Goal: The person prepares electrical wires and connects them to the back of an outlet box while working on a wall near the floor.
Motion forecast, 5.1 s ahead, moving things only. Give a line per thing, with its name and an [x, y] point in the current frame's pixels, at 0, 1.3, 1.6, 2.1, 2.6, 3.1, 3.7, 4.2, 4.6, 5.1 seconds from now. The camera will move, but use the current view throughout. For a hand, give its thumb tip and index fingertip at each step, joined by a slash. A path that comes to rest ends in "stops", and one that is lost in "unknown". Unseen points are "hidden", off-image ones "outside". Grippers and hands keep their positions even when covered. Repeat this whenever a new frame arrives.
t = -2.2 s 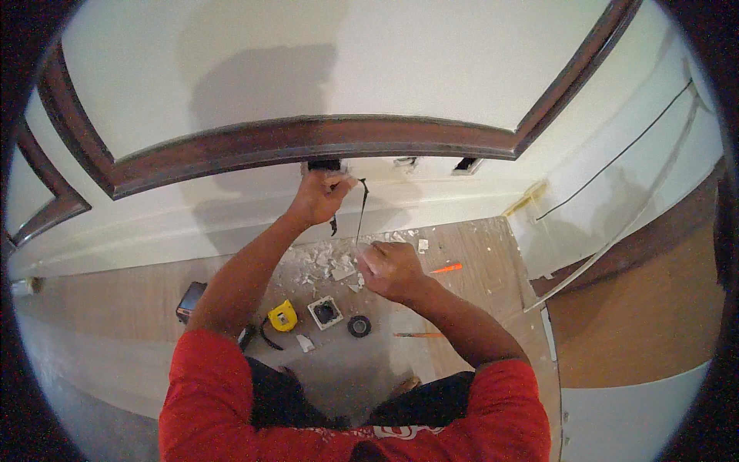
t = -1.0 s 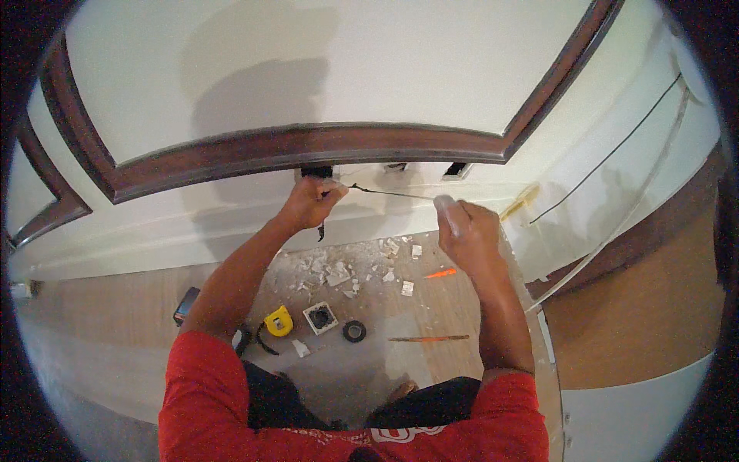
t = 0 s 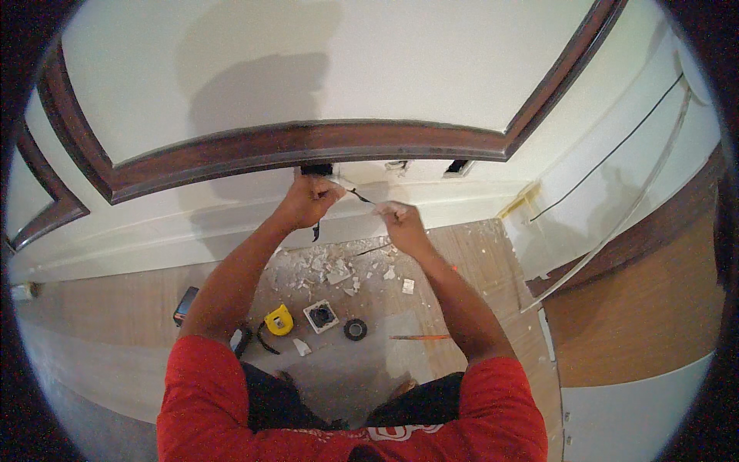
long strip of black tape: [379, 208] [381, 178] [353, 217] [384, 177] [359, 218] [382, 175] [388, 179] [351, 228] [358, 224] [379, 202]
right hand: [380, 210]/[377, 212] [394, 182]/[400, 184] [357, 247]/[360, 244] [403, 184]/[407, 183] [364, 252]/[369, 253] [402, 183]/[406, 178] [409, 184]/[413, 187] [355, 273]/[360, 271] [366, 222]/[366, 220] [382, 203]/[378, 205]

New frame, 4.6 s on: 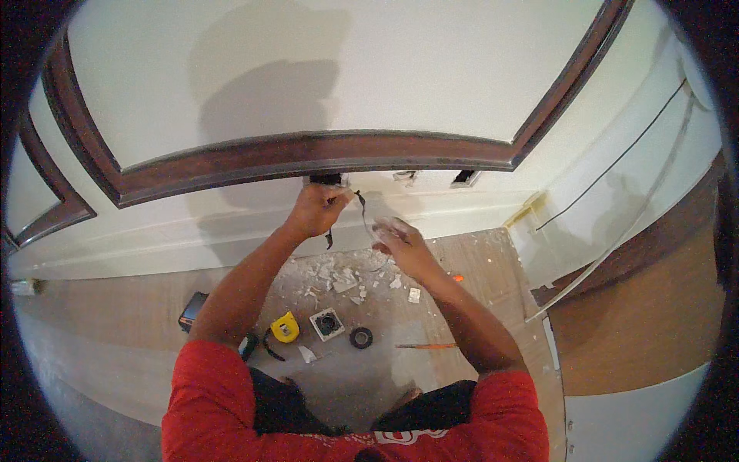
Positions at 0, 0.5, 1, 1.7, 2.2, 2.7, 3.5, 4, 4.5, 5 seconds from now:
electrical wire: [350, 192] [351, 199] [349, 195] [346, 196] [353, 208] [345, 221] [348, 225] [351, 223] [351, 223] [348, 228]
long strip of black tape: [369, 233] [391, 214] [394, 196] [470, 210] [433, 279] [404, 295] [388, 299] stops
short piece of black tape: hidden hidden hidden [357, 199] [365, 213] [355, 226] [358, 230] [362, 228] [360, 226] [356, 232]
left hand: [350, 198]/[349, 196] [349, 205]/[350, 202] [345, 203]/[348, 200] [346, 205]/[345, 203] [333, 216]/[334, 216] [337, 224]/[334, 226] [341, 228]/[336, 231] [342, 230]/[327, 231] [341, 231]/[337, 233] [340, 232]/[343, 233]
right hand: [378, 231]/[377, 230] [394, 213]/[389, 215] [409, 194]/[403, 201] [486, 203]/[480, 203] [436, 277]/[431, 270] [431, 263]/[434, 262] [356, 224]/[363, 223] [358, 217]/[364, 218] [358, 214]/[362, 217] [374, 214]/[372, 210]

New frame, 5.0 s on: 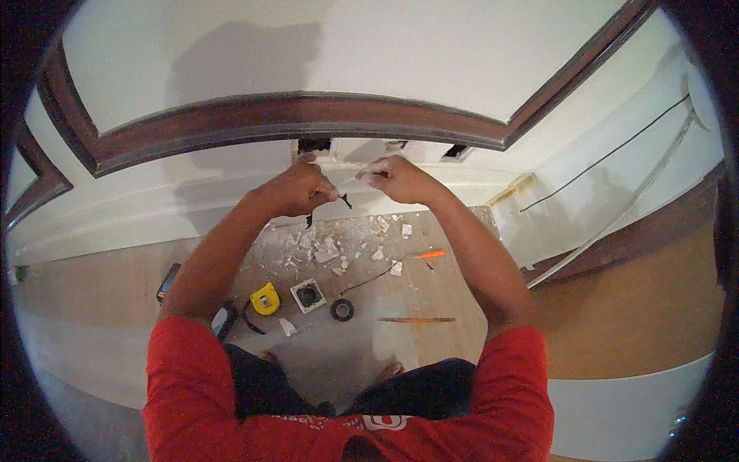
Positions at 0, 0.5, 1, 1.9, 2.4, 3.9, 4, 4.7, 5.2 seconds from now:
electrical wire: [338, 196] [339, 199] [344, 180] [333, 175] [339, 154] [352, 155] [352, 155] [351, 155] [355, 165]
short piece of black tape: [346, 201] [347, 204] [355, 185] [341, 179] [349, 144] [362, 155] [362, 156] [359, 155] [368, 165]
left hand: [330, 200]/[332, 201] [329, 202]/[331, 204] [334, 192]/[336, 190] [325, 181]/[325, 184] [336, 147]/[338, 151] [352, 163]/[350, 163] [351, 162]/[348, 162] [349, 156]/[348, 161] [351, 169]/[343, 172]
right hand: [366, 182]/[364, 179] [349, 199]/[353, 198] [377, 179]/[373, 188] [347, 178]/[342, 170] [351, 152]/[348, 152] [359, 179]/[360, 179] [366, 179]/[367, 178] [361, 166]/[363, 166] [372, 159]/[378, 162]

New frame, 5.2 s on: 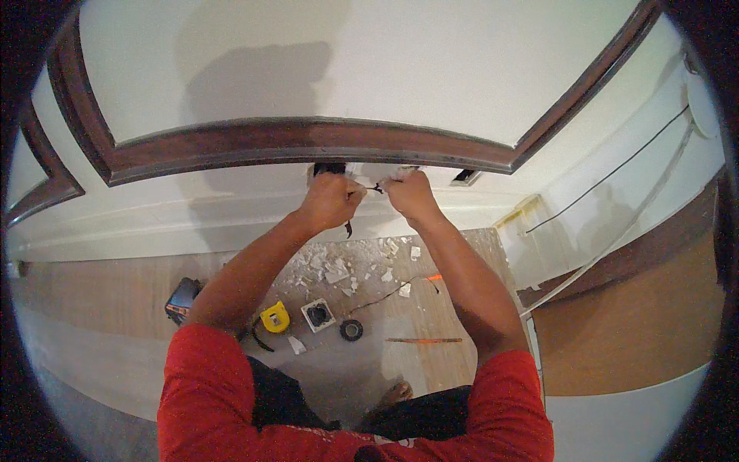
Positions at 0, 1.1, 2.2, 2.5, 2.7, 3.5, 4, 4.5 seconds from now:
electrical wire: [366, 188] [360, 203] [361, 196] [360, 194] [361, 196] [352, 194] [337, 195] [355, 191]
short piece of black tape: [378, 188] [380, 203] [391, 202] [392, 198] [391, 201] hidden hidden hidden
left hand: [362, 192]/[354, 195] [346, 209]/[348, 208] [346, 201]/[345, 205] [348, 203]/[347, 207] [347, 203]/[345, 206] [338, 201]/[340, 203] [327, 203]/[333, 203] [346, 200]/[339, 201]
right hand: [382, 182]/[387, 186] [393, 201]/[390, 205] [407, 205]/[404, 204] [409, 200]/[405, 198] [409, 201]/[404, 199] [435, 239]/[445, 244] [433, 249]/[444, 249] [440, 280]/[450, 274]

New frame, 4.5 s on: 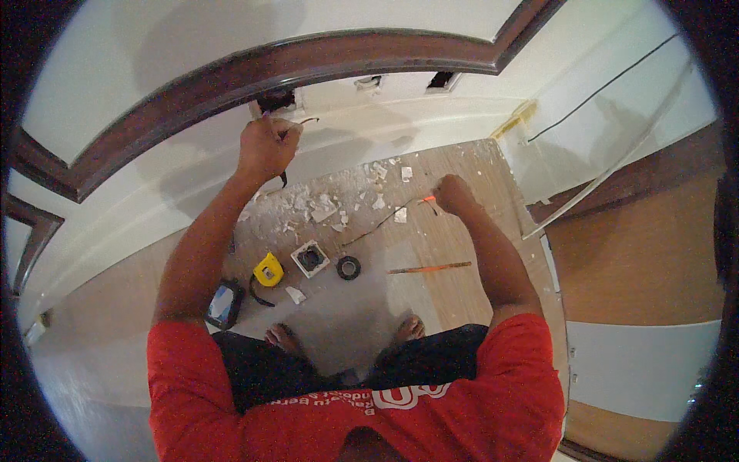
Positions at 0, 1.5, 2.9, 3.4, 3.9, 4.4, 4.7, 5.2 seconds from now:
orange tester screwdriver: [432, 199] [432, 185] [242, 117] [266, 117] [264, 126] [260, 121] [264, 128] [248, 129]
left hand: [298, 132]/[292, 136] [283, 137]/[280, 136] [282, 140]/[284, 137] [282, 137]/[280, 137] [283, 139]/[285, 137] [284, 141]/[285, 139] [285, 142]/[284, 143] [290, 146]/[285, 144]
right hand: [431, 200]/[442, 193] [448, 206]/[449, 196] [366, 156]/[364, 141] [370, 152]/[368, 134] stops

